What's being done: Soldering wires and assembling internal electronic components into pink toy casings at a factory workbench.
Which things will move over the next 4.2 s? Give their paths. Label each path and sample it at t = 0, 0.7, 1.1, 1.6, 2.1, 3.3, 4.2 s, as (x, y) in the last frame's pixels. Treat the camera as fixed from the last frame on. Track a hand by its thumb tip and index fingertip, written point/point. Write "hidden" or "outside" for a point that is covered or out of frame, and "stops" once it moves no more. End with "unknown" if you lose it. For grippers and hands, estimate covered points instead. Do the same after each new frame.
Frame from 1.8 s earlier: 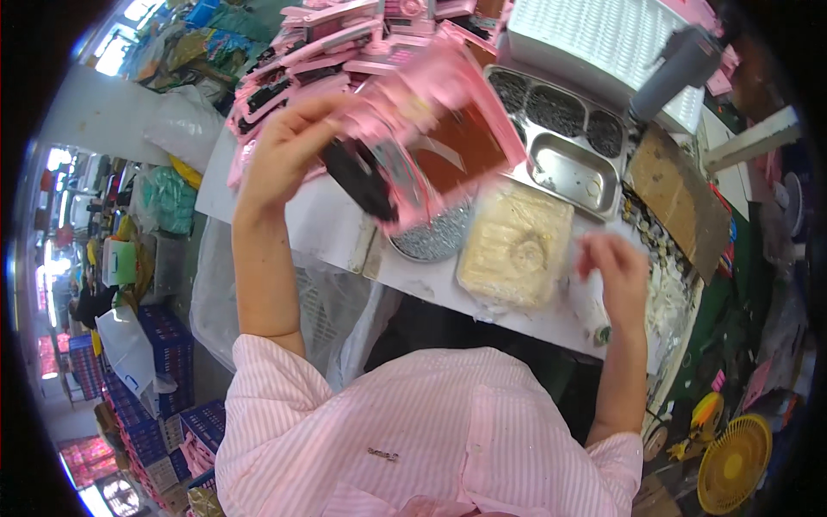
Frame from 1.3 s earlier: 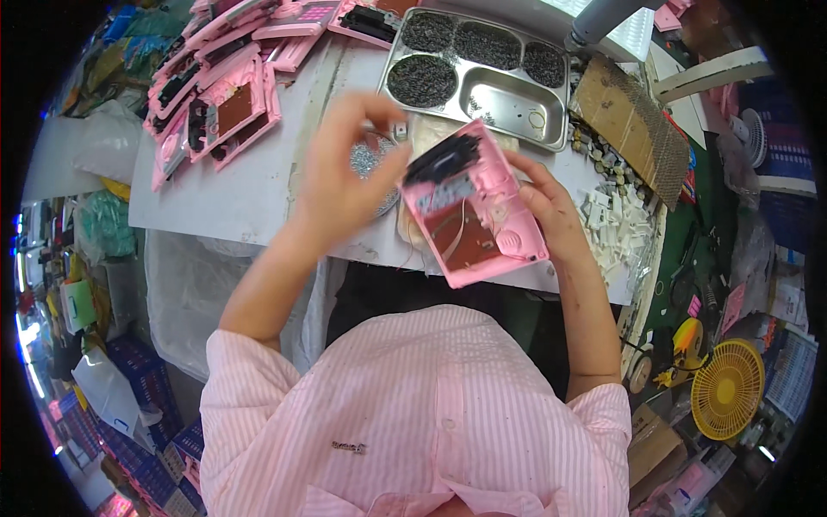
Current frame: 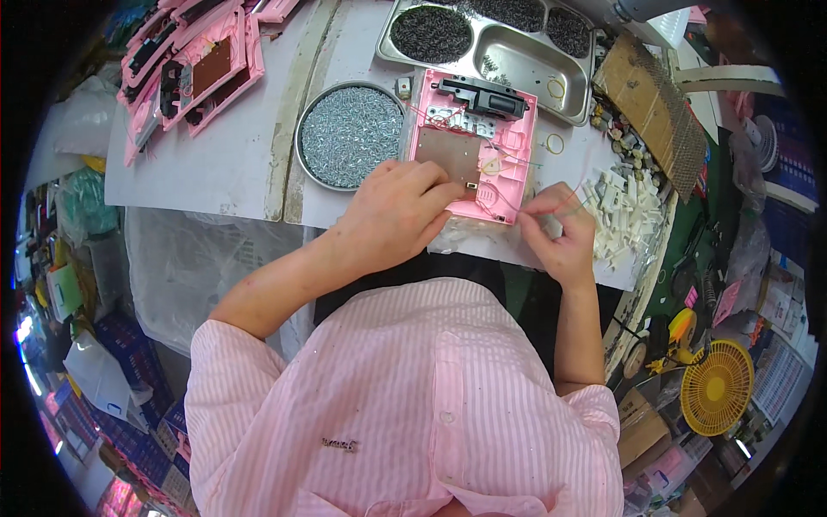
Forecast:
pink toy casing with circuit board: (472, 146) (469, 143) (472, 149) (471, 152) (471, 149) (480, 167) (448, 154)
left hand: (445, 218)/(469, 187) (463, 240)/(481, 217) (452, 246)/(470, 226) (458, 250)/(475, 232) (417, 212)/(410, 211) (426, 229)/(430, 216) (397, 215)/(403, 203)
right hand: (520, 217)/(528, 212) (483, 251)/(489, 218) (479, 240)/(479, 199) (496, 207)/(501, 175) (481, 237)/(475, 206) unknown

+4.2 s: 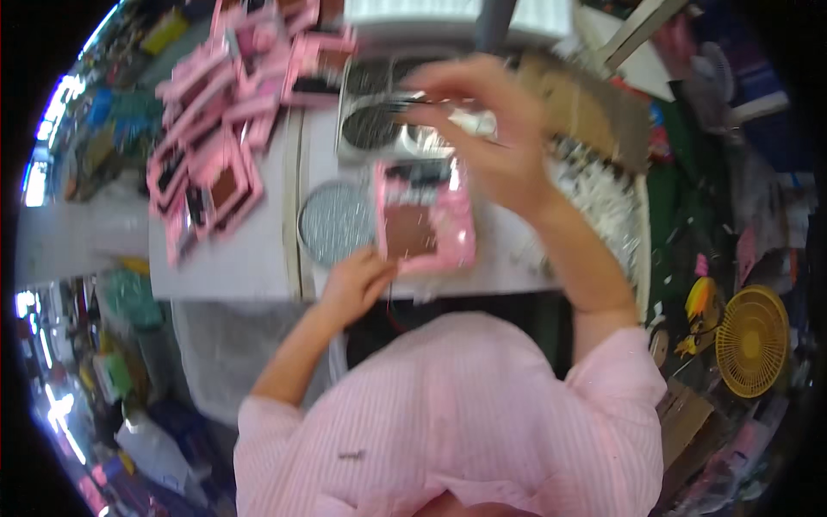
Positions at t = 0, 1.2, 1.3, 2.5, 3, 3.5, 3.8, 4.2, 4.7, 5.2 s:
white plastic latch: hidden hidden hidden hidden hidden (604, 190) (500, 294) (551, 210) (554, 194) (495, 107)
left hand: (388, 277)/(391, 266) (390, 281)/(396, 267) (391, 281)/(397, 267) (373, 274)/(380, 267) (359, 272)/(363, 265) (392, 265)/(398, 256) (476, 290)/(467, 301) (414, 123)/(414, 118) (441, 116)/(442, 111) (474, 122)/(475, 111)
right hand: (409, 111)/(415, 83) (525, 195)/(527, 183) (539, 177)/(542, 167) (582, 268)/(584, 261) (594, 216)/(597, 207) (596, 198)/(599, 185) (500, 275)/(506, 263) (544, 216)/(539, 206) (552, 202)/(549, 183) (494, 113)/(493, 99)

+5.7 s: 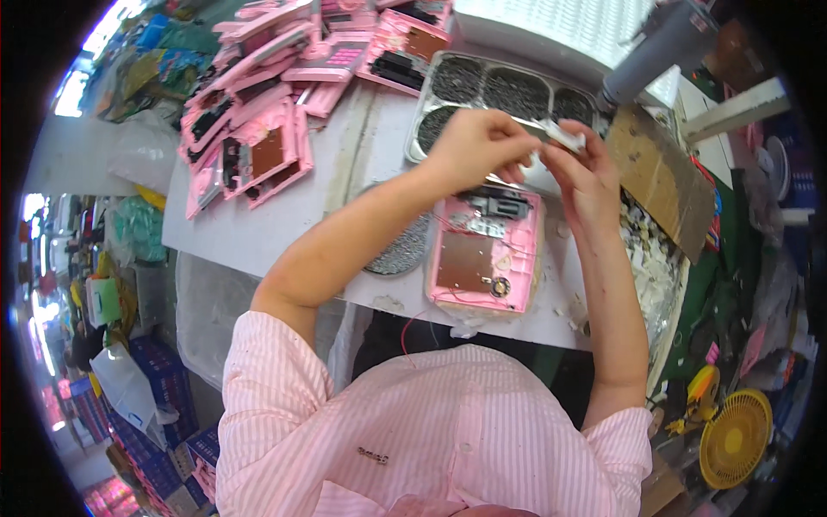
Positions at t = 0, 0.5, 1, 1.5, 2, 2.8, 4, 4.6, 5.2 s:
white plastic latch: (563, 136) (570, 150) (553, 293) (588, 304) (647, 279) (567, 331) (556, 276) (518, 262) (509, 252)
left hand: (535, 143)/(527, 150) (548, 154)/(543, 158) (505, 270)/(519, 277) (472, 301)/(478, 283) (526, 281)/(529, 272) (525, 300)/(527, 303) (492, 288)/(498, 281) (487, 295)/(497, 286) (481, 295)/(488, 281)
right hand: (551, 149)/(559, 126) (555, 162)/(566, 137) (543, 303)/(552, 283) (594, 316)/(578, 288) (649, 286)/(646, 268) (560, 344)/(577, 330) (559, 288)/(564, 270) (528, 272)/(529, 252) (520, 280)/(514, 261)

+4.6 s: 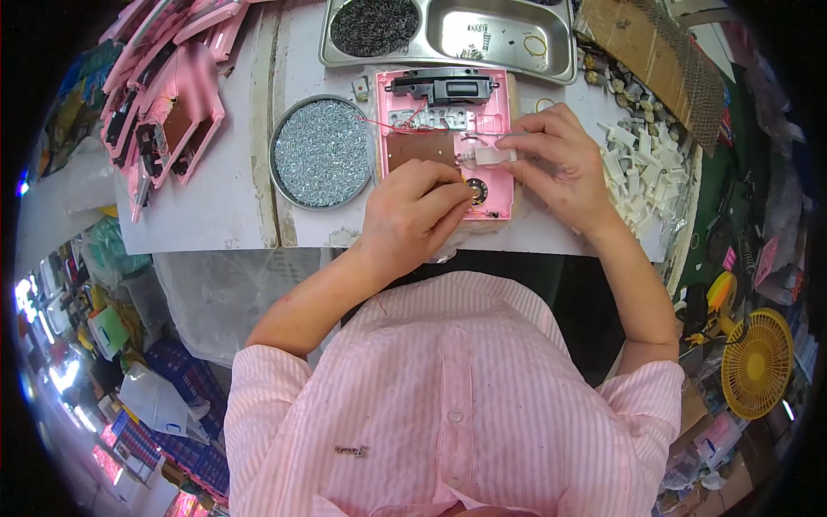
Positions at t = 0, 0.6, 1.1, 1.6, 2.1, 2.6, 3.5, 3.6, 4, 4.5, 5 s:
white plastic latch: (491, 156) (478, 146) hidden hidden hidden (482, 156) stops
clear syringe: hidden hidden hidden hidden (662, 276) (584, 230) (585, 292) (578, 300) (569, 294) (570, 287) (573, 286)
clear needle cap: hidden hidden hidden hidden (554, 148) (558, 197) hidden hidden hidden (540, 296) (546, 295)
left hand: (461, 204)/(470, 191) (454, 204)/(459, 187) (446, 190)/(452, 172) (448, 192)/(454, 181) (578, 173)/(624, 140) (577, 210)/(580, 213) (560, 316)/(570, 279) (552, 351)/(579, 289) (552, 356)/(593, 291) (556, 344)/(586, 290) (568, 344)/(590, 291)
right hand: (508, 168)/(504, 142) (499, 179)/(486, 157) unknown

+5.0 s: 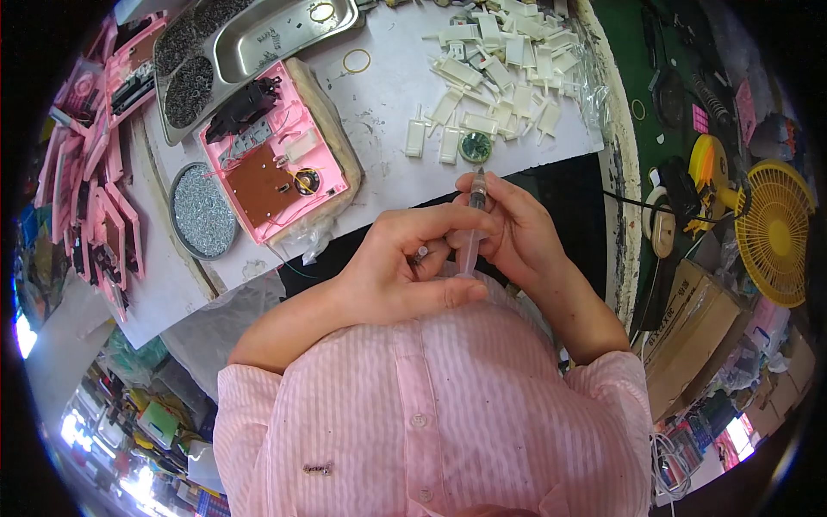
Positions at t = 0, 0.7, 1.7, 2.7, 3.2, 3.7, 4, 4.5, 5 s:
clear syringe: (473, 225) (474, 221) (476, 216) (477, 210) (478, 205) (478, 205) (504, 235) (464, 279) (431, 259)
clear needle cap: (423, 252) (423, 251) (424, 251) (424, 250) (421, 249) (421, 252) (404, 234) (370, 200) (372, 214)
left hand: (473, 299)/(489, 224) (475, 292)/(489, 229) (476, 280)/(485, 235) (480, 262)/(484, 240) (483, 261)/(485, 237) (483, 264)/(487, 236) (400, 259)/(421, 213) (345, 149)/(384, 177) (383, 205)/(393, 221)
right hand: (492, 175)/(456, 183) (494, 174)/(459, 183) (494, 177)/(460, 183) (495, 175)/(458, 182) (494, 175)/(458, 183) (494, 176)/(454, 183) (508, 188)/(472, 199) (453, 292)/(438, 264) (432, 270)/(431, 242)

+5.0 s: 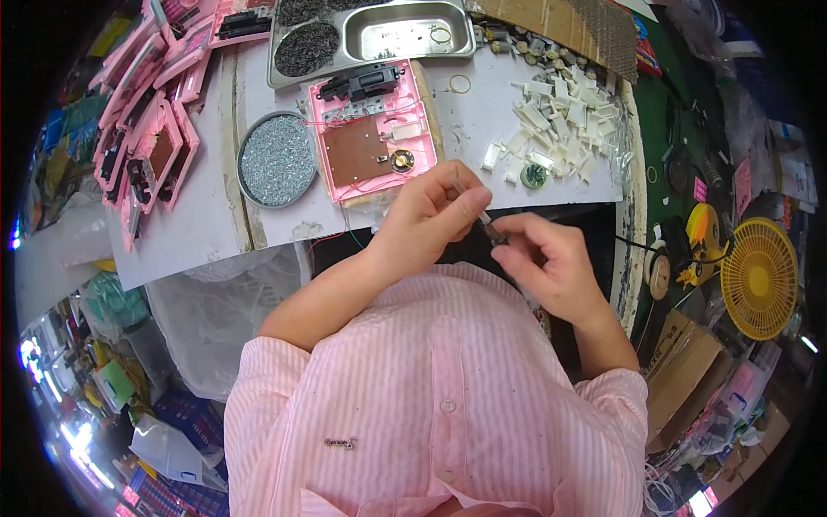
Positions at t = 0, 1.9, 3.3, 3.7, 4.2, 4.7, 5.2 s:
white plastic latch: hidden hidden hidden (576, 169) (463, 246) (498, 114) hidden
left hand: (479, 189)/(478, 206) (346, 180)/(346, 168) (313, 129)/(312, 122) (399, 183)/(392, 145) (454, 244)/(448, 218) (416, 198)/(421, 172) (474, 143)/(465, 120)

